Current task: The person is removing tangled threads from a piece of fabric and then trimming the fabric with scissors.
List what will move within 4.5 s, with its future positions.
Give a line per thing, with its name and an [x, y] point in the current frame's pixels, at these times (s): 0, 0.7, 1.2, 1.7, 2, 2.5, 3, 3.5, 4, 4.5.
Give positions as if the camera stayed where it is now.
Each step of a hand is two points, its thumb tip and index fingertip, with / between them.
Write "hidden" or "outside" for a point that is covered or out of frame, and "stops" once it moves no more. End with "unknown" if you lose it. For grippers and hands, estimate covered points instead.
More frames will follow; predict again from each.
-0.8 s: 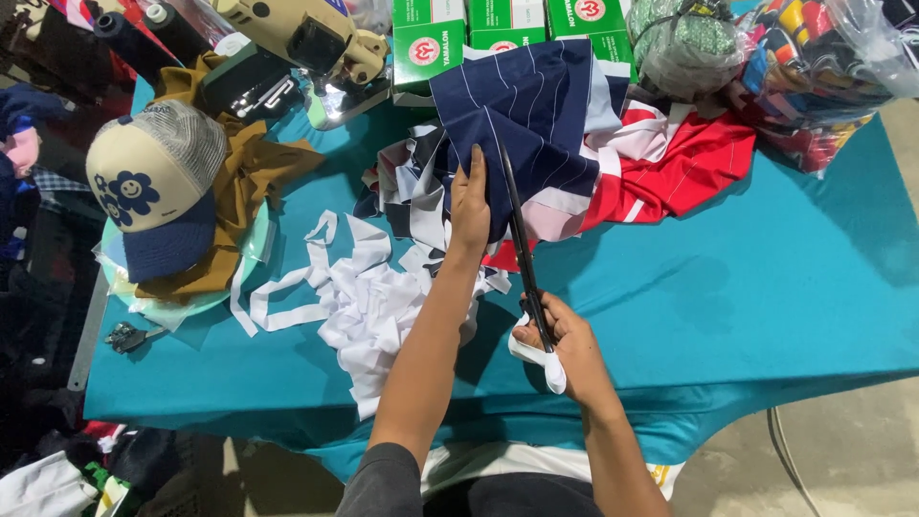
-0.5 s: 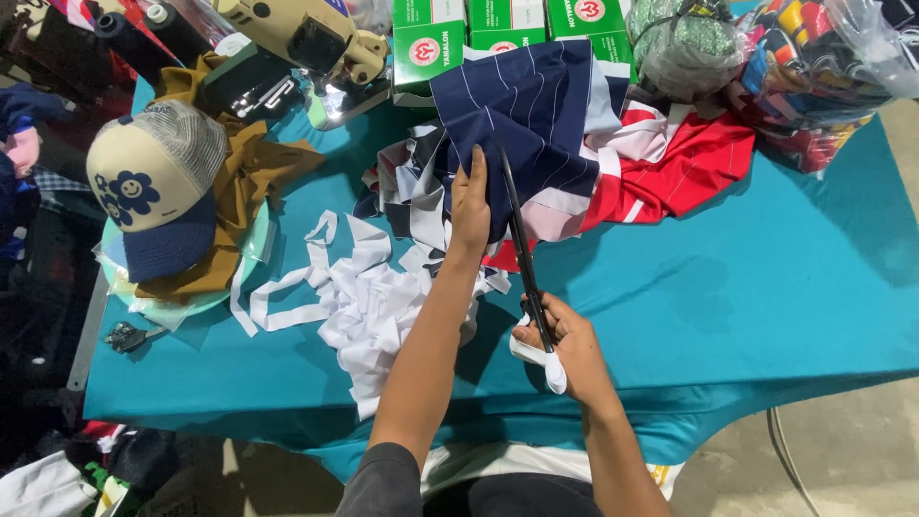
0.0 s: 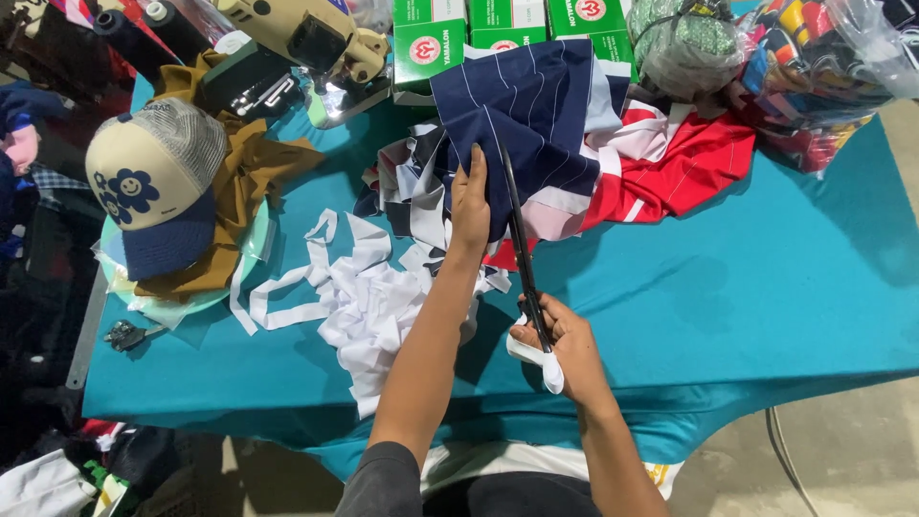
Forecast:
large black tailor scissors: [524, 267] [530, 274] [591, 291] [587, 283] [618, 291] [618, 291] [618, 291] [618, 291] [618, 291] [605, 283]
navy pinstriped fabric piece: [520, 118] [522, 121] [513, 123] [516, 126] [530, 123] [547, 176] [552, 130] stops
left hand: [477, 157]/[494, 141] [478, 166]/[489, 144] [449, 144]/[451, 138] [463, 153]/[460, 148] [532, 151]/[526, 142] [509, 286]/[508, 302] [502, 162]/[504, 170] [505, 173]/[499, 170] [509, 179]/[506, 182] [530, 200]/[532, 175]
right hand: [506, 327]/[518, 295] [518, 335]/[525, 296] [601, 369]/[616, 315] [634, 322]/[631, 273] [579, 267]/[616, 206] [607, 254]/[582, 260] [645, 175]/[626, 163] [618, 182]/[594, 165] [645, 175]/[654, 138] [634, 336]/[633, 287]

